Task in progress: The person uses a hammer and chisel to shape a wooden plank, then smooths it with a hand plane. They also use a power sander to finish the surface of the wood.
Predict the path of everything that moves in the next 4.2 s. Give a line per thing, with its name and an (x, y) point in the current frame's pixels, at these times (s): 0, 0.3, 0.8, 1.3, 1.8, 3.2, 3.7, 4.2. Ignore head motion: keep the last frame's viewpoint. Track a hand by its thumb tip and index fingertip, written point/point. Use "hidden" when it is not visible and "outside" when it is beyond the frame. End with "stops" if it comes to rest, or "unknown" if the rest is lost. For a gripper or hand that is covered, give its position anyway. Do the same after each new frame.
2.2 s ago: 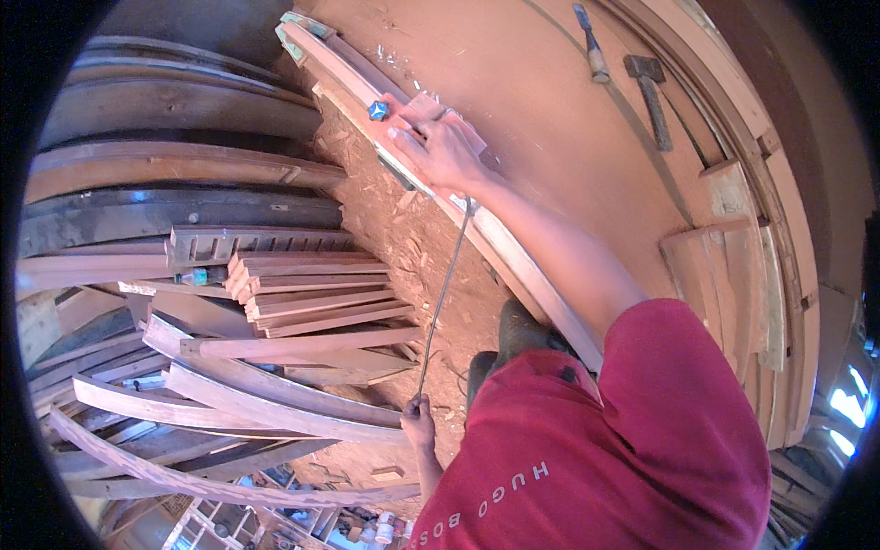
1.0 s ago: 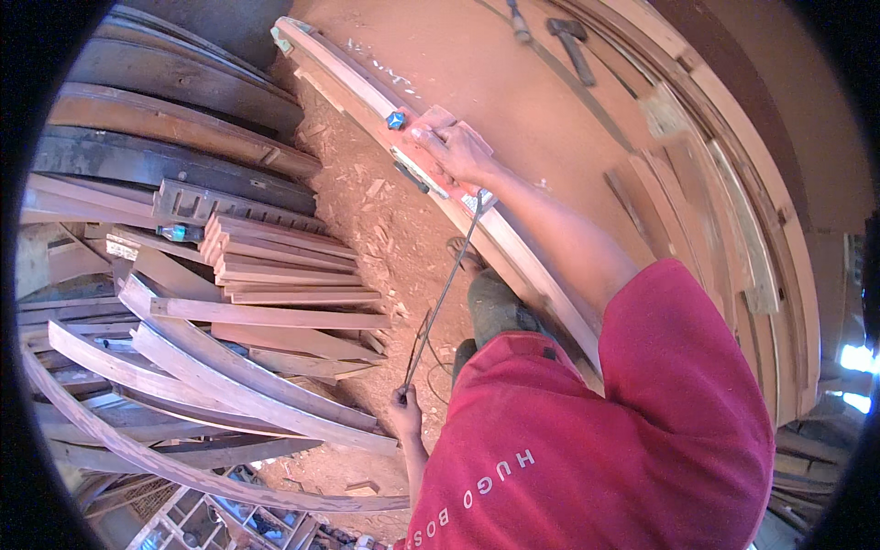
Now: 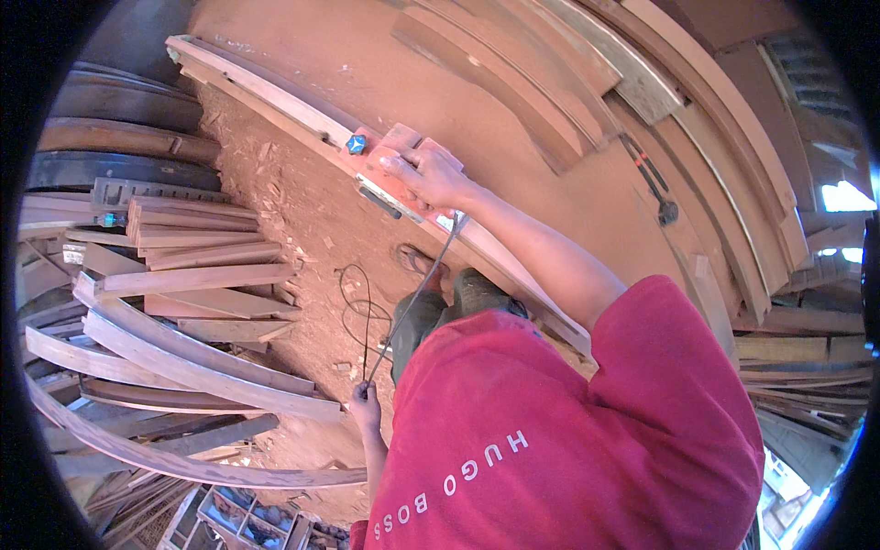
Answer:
orange electric hand planer: (403, 172) (495, 240) (596, 332) (682, 349) (698, 339) (697, 334) (681, 346) (600, 340)
long wooden plank: (334, 133) (334, 133) (334, 133) (485, 236) (472, 248) (558, 296) (474, 239) (458, 230)
black power cord: (396, 319) (424, 358) (474, 383) (636, 387) (636, 377) (639, 368) (655, 390) (495, 290)
left hand: (372, 384)/(370, 385) (413, 407)/(410, 407) (461, 411)/(455, 404) (552, 311)/(572, 313) (558, 334)/(571, 324) (625, 443)/(680, 402) (547, 317)/(563, 308) (504, 321)/(519, 307)
right hand: (384, 164)/(397, 174) (484, 239)/(474, 228) (609, 343)/(595, 324) (708, 362)/(692, 363) (721, 347)/(704, 350) (720, 338)/(704, 340) (701, 359)/(689, 364) (621, 371)/(616, 363)

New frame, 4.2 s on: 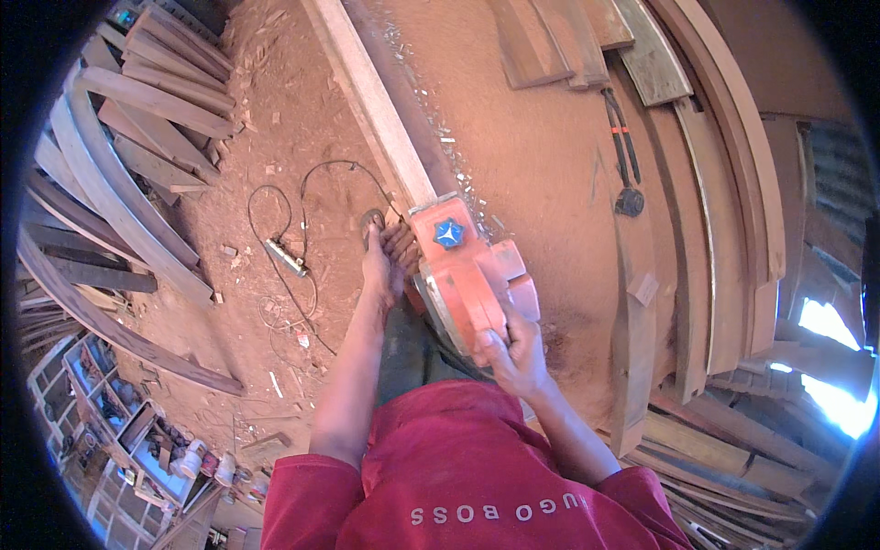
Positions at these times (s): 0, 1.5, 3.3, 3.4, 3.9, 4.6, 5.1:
orange electric hand planer: (470, 278) (370, 108) outside outside (600, 345) (609, 348) (616, 324)
long wooden plank: (374, 103) (374, 103) (374, 103) (374, 103) (377, 109) (331, 100) hidden
black power cord: (382, 190) (358, 269) (291, 109) (305, 150) (503, 398) (519, 395) (514, 383)
left hand: (374, 227)/(402, 227) (325, 273)/(340, 286) (250, 161)/(276, 167) (273, 179)/(294, 190) (431, 244)/(460, 267) (381, 348)/(436, 304) unknown
right hand: (483, 335)/(484, 329) (352, 103)/(378, 68) outside outside (614, 360)/(612, 362) (616, 360)/(612, 366) (629, 339)/(627, 338)

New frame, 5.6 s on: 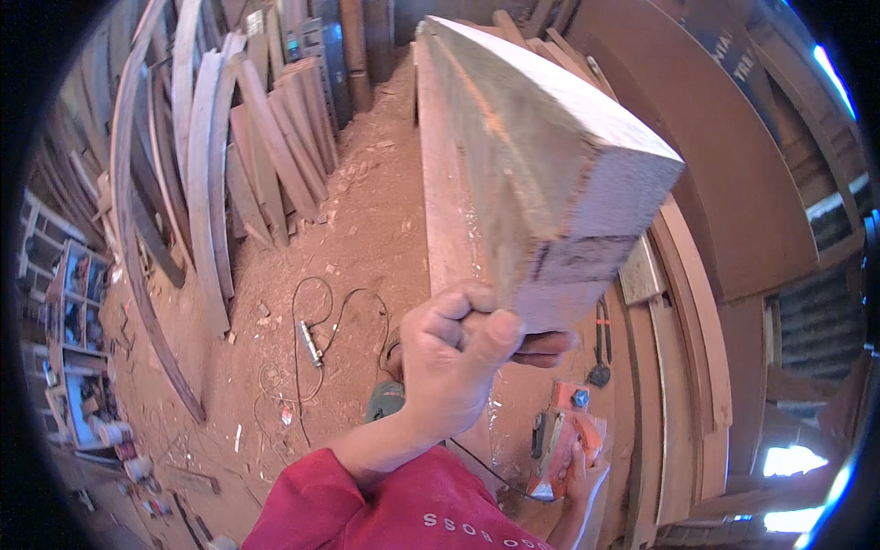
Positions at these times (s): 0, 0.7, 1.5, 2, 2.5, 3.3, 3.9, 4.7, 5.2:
orange electric hand planer: (568, 437) (568, 441) (566, 445) (562, 443) (560, 443) (559, 443) (475, 368) (461, 347) (455, 248)
long wooden plank: (536, 158) (512, 124) (522, 116) (527, 120) (517, 124) (455, 251) (446, 254) stops
black power cord: (484, 466) (483, 462) (488, 464) (485, 465) (481, 463) (490, 495) (400, 299) (400, 299) (392, 331)
left hand: (493, 314)/(517, 298) (481, 282)/(521, 268) (506, 277)/(533, 288) (494, 278)/(532, 273) (485, 282)/(528, 279) (447, 370)/(466, 374) (417, 358)/(434, 373) (411, 328)/(439, 346) (407, 334)/(435, 348)
right hand: (578, 445)/(578, 448) (573, 445)/(572, 456) (571, 449)/(581, 440) (575, 446)/(573, 456) (567, 448)/(566, 460) (559, 458)/(560, 468) (485, 398)/(476, 407) (453, 375)/(461, 378) (441, 244)/(459, 236)

